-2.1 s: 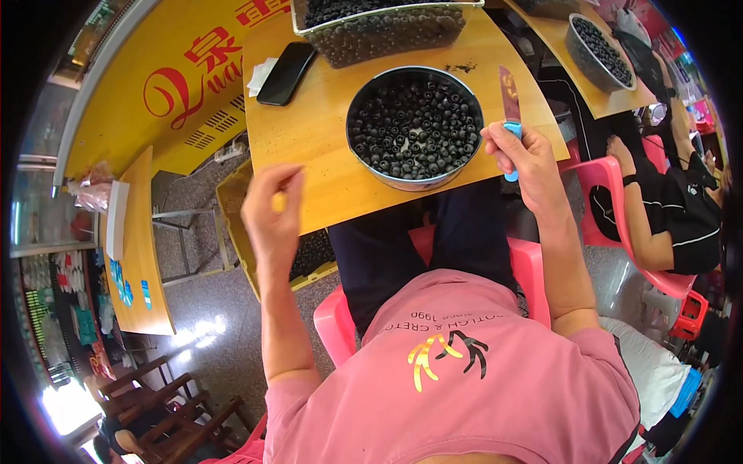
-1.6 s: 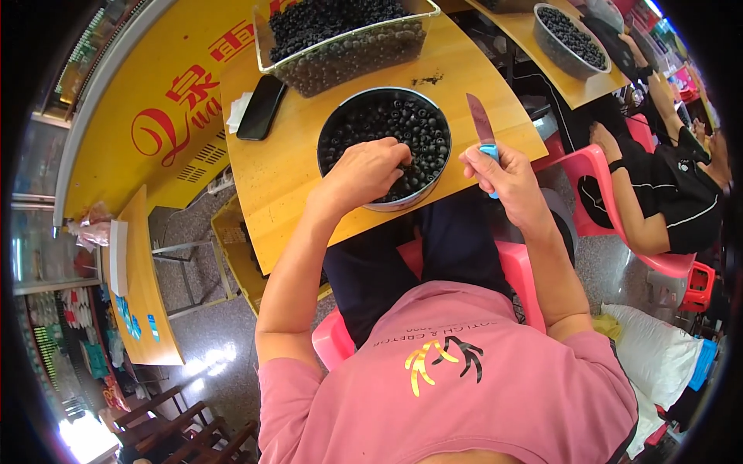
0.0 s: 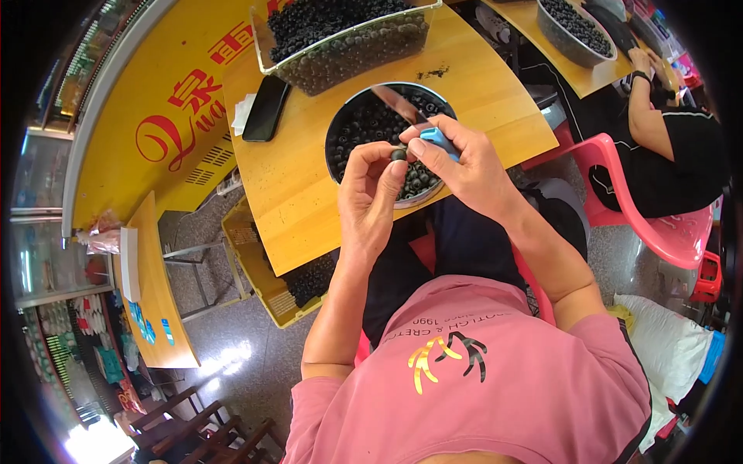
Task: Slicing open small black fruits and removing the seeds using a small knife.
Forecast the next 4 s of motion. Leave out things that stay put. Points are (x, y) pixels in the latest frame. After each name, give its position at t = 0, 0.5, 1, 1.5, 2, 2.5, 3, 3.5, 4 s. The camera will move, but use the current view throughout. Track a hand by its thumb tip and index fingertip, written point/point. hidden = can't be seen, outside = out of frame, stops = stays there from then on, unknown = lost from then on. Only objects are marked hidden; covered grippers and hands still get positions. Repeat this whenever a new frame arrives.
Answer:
small knife with blue handle: (423, 125) (417, 155) (427, 131) (443, 129) (453, 124) (438, 126) (439, 127) (433, 134) (414, 164)
small black fruit: hidden hidden hidden hidden (415, 140) (413, 146) (410, 153) (409, 166) (396, 157)
left hand: (403, 166)/(396, 155) (402, 163)/(396, 149) (395, 172)/(394, 162) (385, 137)/(382, 139) (416, 154)/(410, 138) (416, 162)/(412, 147) (415, 165)/(409, 150) (415, 176)/(407, 164) (396, 170)/(387, 155)
right hand: (416, 146)/(412, 137) (429, 163)/(425, 142) (437, 139)/(434, 123) (449, 140)/(447, 128) (450, 138)/(442, 134) (423, 141)/(412, 140) (425, 143)/(409, 139) (422, 151)/(406, 149) (425, 170)/(424, 150)

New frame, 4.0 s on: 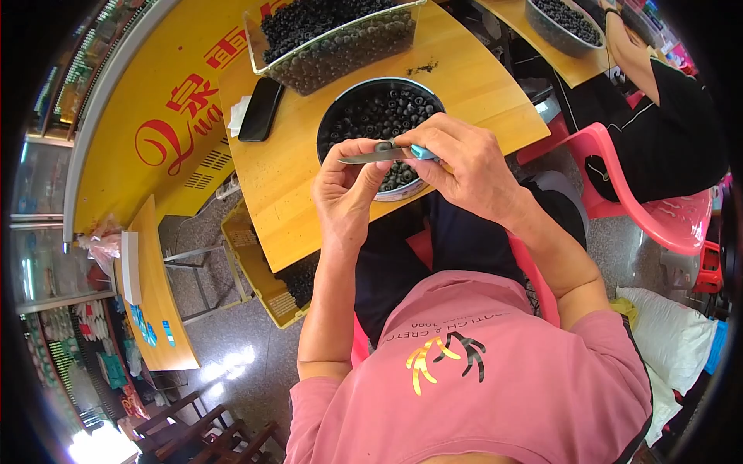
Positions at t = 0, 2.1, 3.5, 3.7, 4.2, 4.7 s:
small knife with blue handle: (402, 153) (499, 88) (501, 83) (501, 81) (503, 85) (501, 88)
left hand: (385, 160)/(375, 146) (224, 253)/(231, 243) (282, 221)/(279, 221) (281, 220)/(278, 221) (285, 221)/(281, 223) (288, 222)/(284, 225)
right hand: (413, 158)/(411, 139) (489, 85)/(477, 87) (486, 84)/(484, 78) (486, 84)/(484, 77) (488, 85)/(488, 80) (488, 88)/(488, 83)

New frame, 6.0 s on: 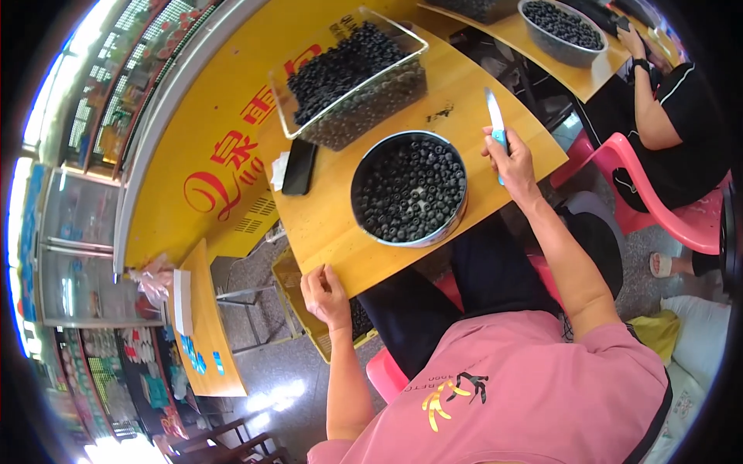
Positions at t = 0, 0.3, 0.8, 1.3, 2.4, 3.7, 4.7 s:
round metal tin of black fruits: (410, 189) (410, 189) (410, 189) (410, 189) (410, 189) (387, 179) (391, 189)
left hand: (326, 269)/(322, 269) (325, 275)/(317, 271) (325, 279)/(313, 269) (331, 271)/(320, 263) (387, 245)/(362, 196) (385, 244)/(360, 236) (392, 179)/(390, 168)

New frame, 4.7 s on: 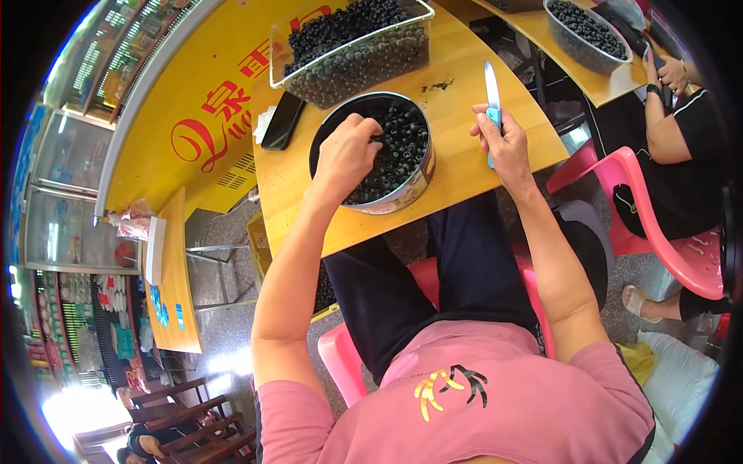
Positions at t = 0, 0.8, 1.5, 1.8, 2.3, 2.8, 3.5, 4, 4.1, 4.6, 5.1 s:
small knife with blue handle: (493, 111) (422, 121) (392, 118) (384, 119) (386, 158) (389, 155) (383, 134) (360, 162) (364, 172) (373, 173) (419, 124)
small black fruit: hidden (385, 148) (371, 146) (373, 148) (370, 153) (373, 154) (366, 165) (355, 170) (347, 174) (308, 192) (276, 209)
left hand: (376, 143)/(376, 132) (385, 155)/(381, 139) (373, 154)/(370, 137) (373, 157)/(373, 148) (372, 161)/(371, 151) (374, 161)/(375, 153) (369, 176)/(365, 161) (360, 182)/(355, 169) (355, 182)/(353, 168) (361, 181)/(357, 172) (280, 214)/(274, 208)
right hand: (482, 116)/(475, 111) (399, 140)/(395, 135) (373, 134)/(378, 140) (373, 136)/(385, 142) (398, 164)/(392, 145) (404, 160)/(393, 143) (370, 165)/(380, 165) (366, 171)/(367, 152) (375, 177)/(370, 160) (387, 176)/(377, 159) (426, 135)/(426, 122)

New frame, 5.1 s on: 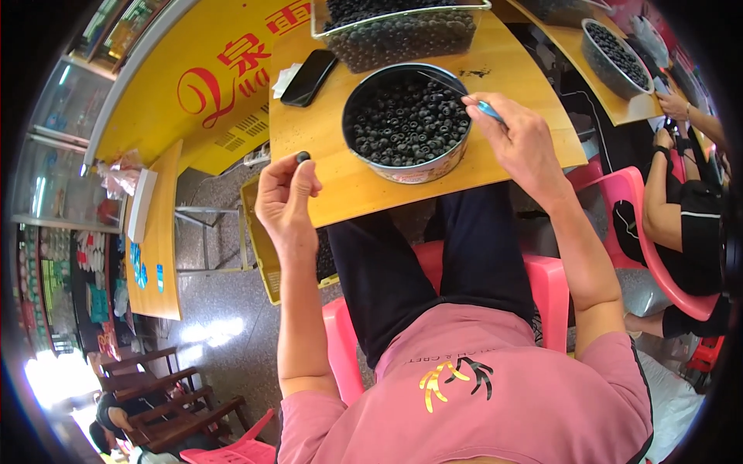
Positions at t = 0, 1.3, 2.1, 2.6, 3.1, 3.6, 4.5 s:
small knife with blue handle: (472, 100) (467, 114) (475, 115) (467, 114) (466, 119) (469, 117) (473, 117)
left hand: (307, 164)/(300, 157) (418, 140)/(415, 130) (437, 149)/(435, 128) (436, 153)/(434, 135) (434, 162)/(434, 144) (430, 158)/(430, 144) (430, 155)/(430, 142)
right hand: (479, 111)/(478, 99) (467, 128)/(462, 119) (454, 134)/(446, 132) (450, 147)/(450, 140) (449, 140)/(445, 145) (448, 138)/(444, 147) (453, 138)/(446, 141)

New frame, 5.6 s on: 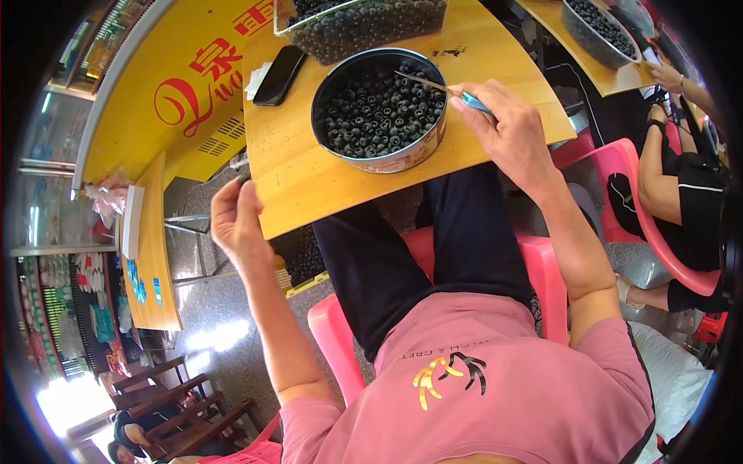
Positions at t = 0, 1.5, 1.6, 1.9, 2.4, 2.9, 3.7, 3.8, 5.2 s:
small knife with blue handle: (455, 94) (443, 114) (443, 113) (444, 110) (447, 108) (446, 103) (421, 134) (421, 127) (464, 101)
left hand: (250, 185)/(243, 180) (414, 146)/(406, 119) (416, 146)/(408, 119) (411, 141)/(404, 113) (413, 147)/(409, 122) (409, 141)/(402, 121) (399, 140)/(396, 125) (401, 146)/(397, 130) (394, 128)/(393, 109)
right hand: (461, 104)/(463, 90) (434, 121)/(420, 141) (434, 121)/(421, 141) (431, 127)/(415, 128) (431, 123)/(417, 127) (425, 120)/(416, 122) (435, 139)/(425, 115) (435, 132)/(428, 110) (459, 110)/(446, 106)

